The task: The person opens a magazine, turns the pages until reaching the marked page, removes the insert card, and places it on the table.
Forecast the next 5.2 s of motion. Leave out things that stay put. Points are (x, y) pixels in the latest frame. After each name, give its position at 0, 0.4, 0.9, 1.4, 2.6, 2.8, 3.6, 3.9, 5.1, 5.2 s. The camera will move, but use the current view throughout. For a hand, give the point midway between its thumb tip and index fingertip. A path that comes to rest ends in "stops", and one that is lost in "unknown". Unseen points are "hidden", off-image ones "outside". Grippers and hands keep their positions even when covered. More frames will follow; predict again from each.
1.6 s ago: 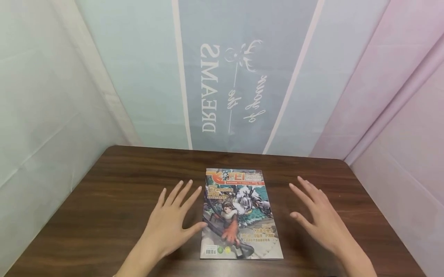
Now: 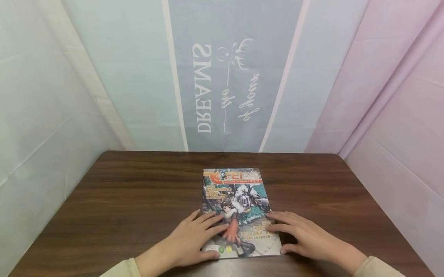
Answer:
magazine with illustrated cover: (237, 211) (237, 211) (238, 212) (238, 211) (237, 209) (234, 210) (213, 209) (206, 210) stops
left hand: (228, 243) (232, 243) (237, 243) (249, 240) (227, 202) (210, 201) (151, 208) (138, 218) (135, 238) (136, 237)
right hand: (276, 243) (275, 243) (274, 243) (272, 233) (268, 212) (268, 218) (276, 238) (278, 240) (276, 233) (275, 231)

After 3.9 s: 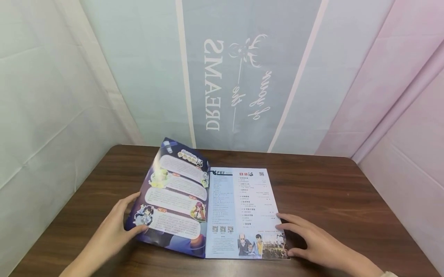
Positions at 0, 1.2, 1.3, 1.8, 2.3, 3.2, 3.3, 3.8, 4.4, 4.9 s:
left hand: (144, 213) (141, 233) (142, 231) (162, 216) (211, 209) (243, 210) (240, 210) (216, 208) (176, 207) (156, 219)
right hand: (284, 244) (282, 237) (282, 235) (276, 222) (264, 210) (255, 203) (257, 202) (268, 209) (278, 226) (282, 241)

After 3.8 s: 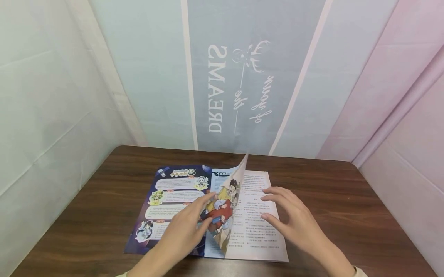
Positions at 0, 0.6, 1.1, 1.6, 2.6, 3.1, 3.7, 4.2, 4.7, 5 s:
left hand: (216, 208) (177, 206) (158, 217) (148, 227) (149, 228) (175, 220) (220, 220) (247, 215) (242, 212) (229, 206)
right hand: (266, 211) (277, 228) (280, 243) (282, 245) (280, 237) (275, 224) (268, 212) (259, 208) (254, 205) (257, 204)

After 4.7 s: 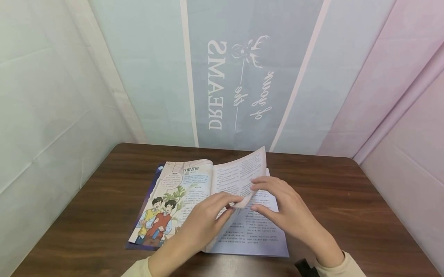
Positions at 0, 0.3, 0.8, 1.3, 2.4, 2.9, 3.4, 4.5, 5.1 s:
left hand: (242, 208) (229, 202) (194, 200) (167, 204) (149, 227) (147, 229) (152, 227) (209, 211) (240, 214)
right hand: (254, 201) (257, 200) (265, 206) (271, 218) (283, 237) (281, 239) (278, 234) (267, 209) (254, 203)

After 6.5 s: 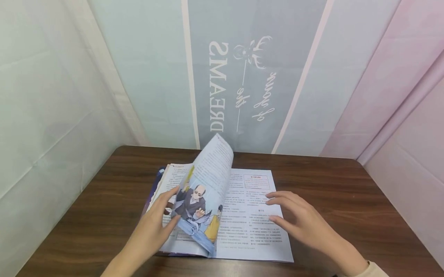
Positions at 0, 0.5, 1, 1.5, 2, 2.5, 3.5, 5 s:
left hand: (180, 204) (161, 211) (155, 222) (151, 231) (152, 233) (175, 229) (236, 211) (200, 195)
right hand: (271, 213) (280, 230) (284, 239) (283, 242) (282, 237) (282, 227) (257, 198) (261, 197)

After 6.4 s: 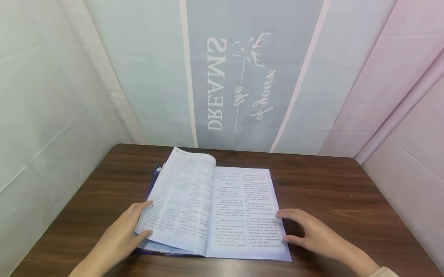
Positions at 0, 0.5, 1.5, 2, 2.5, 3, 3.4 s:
left hand: (152, 220) (149, 229) (150, 233) (168, 221) (206, 224) (229, 215) (229, 211)
right hand: (283, 230) (283, 239) (280, 233) (275, 219) (260, 207) (242, 201) (238, 200)

